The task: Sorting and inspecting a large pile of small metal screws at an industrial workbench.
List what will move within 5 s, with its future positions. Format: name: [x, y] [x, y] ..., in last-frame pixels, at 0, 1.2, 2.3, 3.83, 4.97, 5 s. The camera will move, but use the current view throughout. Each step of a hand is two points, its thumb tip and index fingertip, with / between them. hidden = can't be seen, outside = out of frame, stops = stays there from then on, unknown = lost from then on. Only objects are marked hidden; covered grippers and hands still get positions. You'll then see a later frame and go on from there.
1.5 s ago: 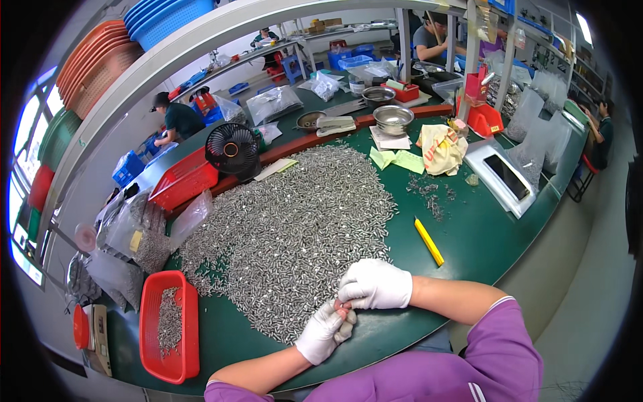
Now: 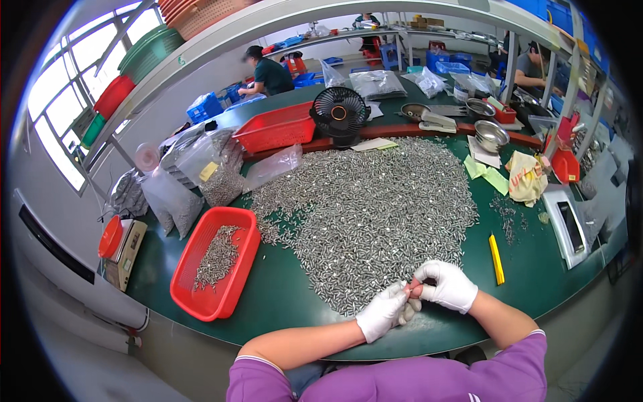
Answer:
small metal screw: [413, 288] [408, 291] [406, 286] [405, 291] [413, 318] [413, 319]
left hand: [409, 288]/[416, 290] [405, 287]/[408, 294] [399, 287]/[405, 288] [400, 293]/[401, 294] [407, 322]/[408, 317] [408, 322]/[408, 317]
right hand: [412, 293]/[413, 286] [409, 294]/[408, 286] [408, 289]/[406, 282] [408, 295]/[407, 286] [496, 271]/[502, 256] [497, 270]/[503, 255]

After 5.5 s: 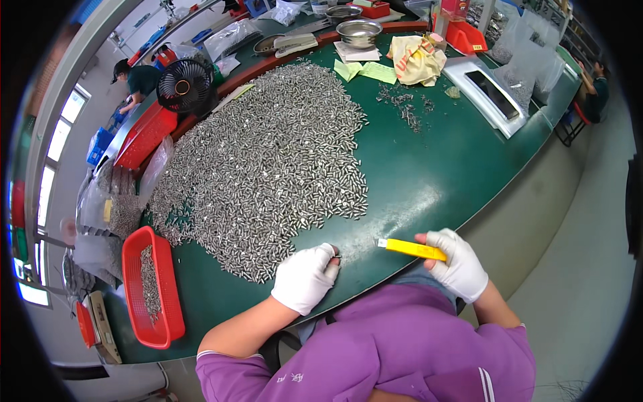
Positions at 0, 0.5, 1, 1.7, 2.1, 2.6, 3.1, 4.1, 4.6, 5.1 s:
yellow utility knife: [413, 249] [371, 267] [365, 265] [363, 262] [427, 196] [459, 161] [456, 148] [341, 248] [326, 245] [330, 253]
small metal screw: [339, 257] [340, 258] [340, 259] [341, 259] [338, 260] [338, 258] [338, 258] [250, 224] [255, 226] [259, 229]
left hand: [336, 260]/[333, 254] [337, 261]/[331, 258] [336, 263]/[330, 261] [338, 263]/[331, 262] [334, 263]/[330, 260] [335, 263]/[330, 259] [336, 260]/[331, 256] [244, 226]/[246, 225] [250, 227]/[252, 227] [255, 228]/[256, 230]
right hand: [425, 265]/[419, 237] [395, 288]/[376, 260] [391, 289]/[371, 264] [394, 286]/[372, 262] [415, 224]/[407, 217] [447, 175]/[431, 175] [444, 162]/[433, 163] [364, 245]/[345, 226] [351, 244]/[333, 219] [353, 249]/[337, 230]

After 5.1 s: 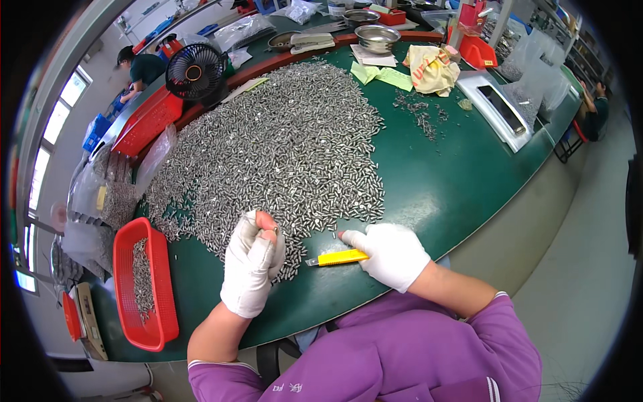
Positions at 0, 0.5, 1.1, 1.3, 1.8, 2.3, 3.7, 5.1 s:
yellow utility knife: [342, 257] [340, 254] [342, 263] [334, 290] [306, 307] [346, 289] [372, 259] [419, 135]
small metal screw: [275, 228] [279, 232] [271, 232] [268, 230] [265, 231] [262, 232] [282, 232] hidden
right hand: [365, 253]/[348, 234] [364, 253]/[345, 230] [365, 258]/[343, 240] [352, 275]/[327, 265] [327, 292]/[301, 281] [362, 277]/[352, 268] [372, 272]/[347, 289] [412, 132]/[405, 148]

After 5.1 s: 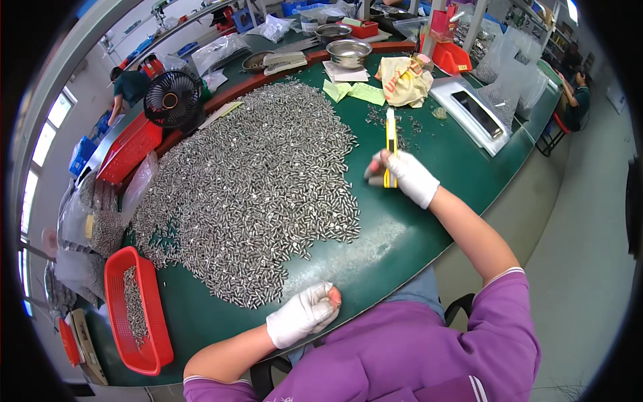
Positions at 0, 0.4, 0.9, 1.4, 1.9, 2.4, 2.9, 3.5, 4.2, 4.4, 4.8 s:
yellow utility knife: [391, 149] [395, 161] [382, 155] [391, 169] stops
small metal screw: hidden hidden hidden hidden hidden [298, 188] [294, 257] [293, 261] [293, 257] [294, 257] [296, 263]
left hand: [340, 303]/[338, 307] [339, 302]/[337, 305] [332, 296]/[332, 300] [327, 289]/[323, 290] [314, 282]/[316, 279] [308, 275]/[315, 273] [294, 269]/[303, 258] [291, 266]/[298, 259] [288, 263]/[302, 256] [289, 262]/[301, 258] [293, 263]/[298, 266]
right hand: [383, 148]/[377, 164] [390, 162]/[378, 179] [384, 168]/[388, 141] [339, 188]/[342, 180] [302, 203]/[305, 195] [303, 189]/[300, 183] [299, 261]/[296, 250] [299, 261]/[295, 253] [302, 256]/[298, 248] [301, 257]/[297, 247] [302, 265]/[299, 255]

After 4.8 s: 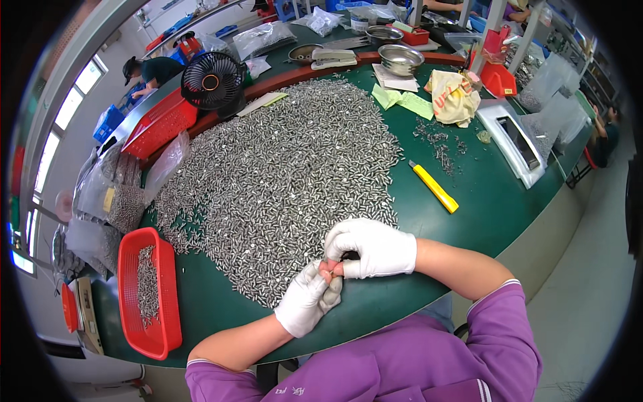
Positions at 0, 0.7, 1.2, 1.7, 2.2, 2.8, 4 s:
left hand: [327, 271]/[331, 274] [327, 270]/[332, 276] [330, 276]/[335, 277] [331, 274]/[333, 276] [328, 270]/[330, 274] [327, 270]/[330, 274] [308, 264]/[316, 269]
right hand: [336, 275]/[335, 263] [339, 275]/[336, 264] [340, 276]/[336, 264] [351, 208]/[356, 204] [351, 215]/[351, 210] [341, 217]/[345, 210] [340, 258]/[330, 250]

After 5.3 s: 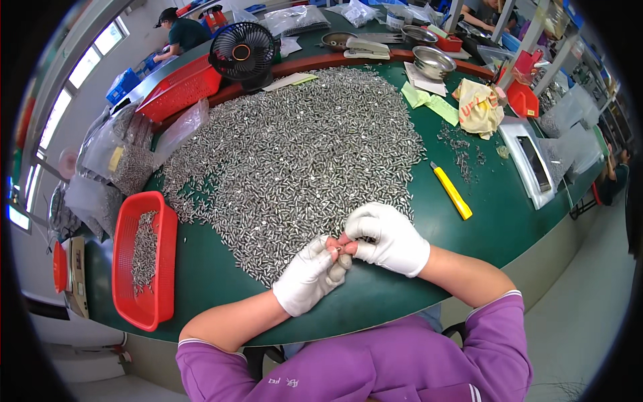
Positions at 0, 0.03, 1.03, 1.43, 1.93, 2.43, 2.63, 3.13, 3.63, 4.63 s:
right hand: [347, 252]/[345, 240] [348, 252]/[346, 240] [348, 255]/[348, 244] [349, 256]/[347, 243] [350, 249]/[348, 240] [358, 222]/[358, 211] [358, 217]/[359, 210] [355, 214]/[356, 207] [349, 255]/[350, 243] [350, 255]/[345, 244]

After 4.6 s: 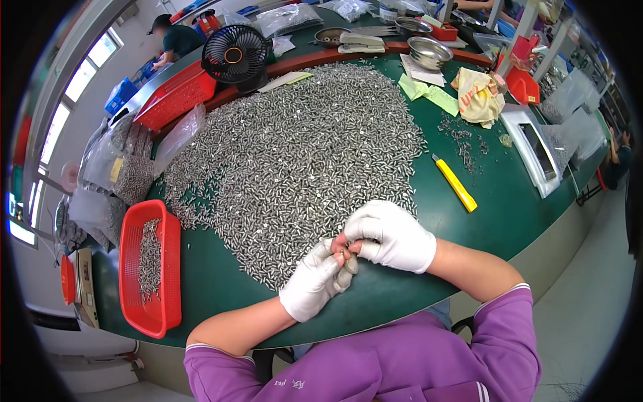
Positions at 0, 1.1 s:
left hand: [339, 254]/[345, 250] [348, 264]/[354, 253]
right hand: [354, 254]/[348, 243] [358, 220]/[357, 211]

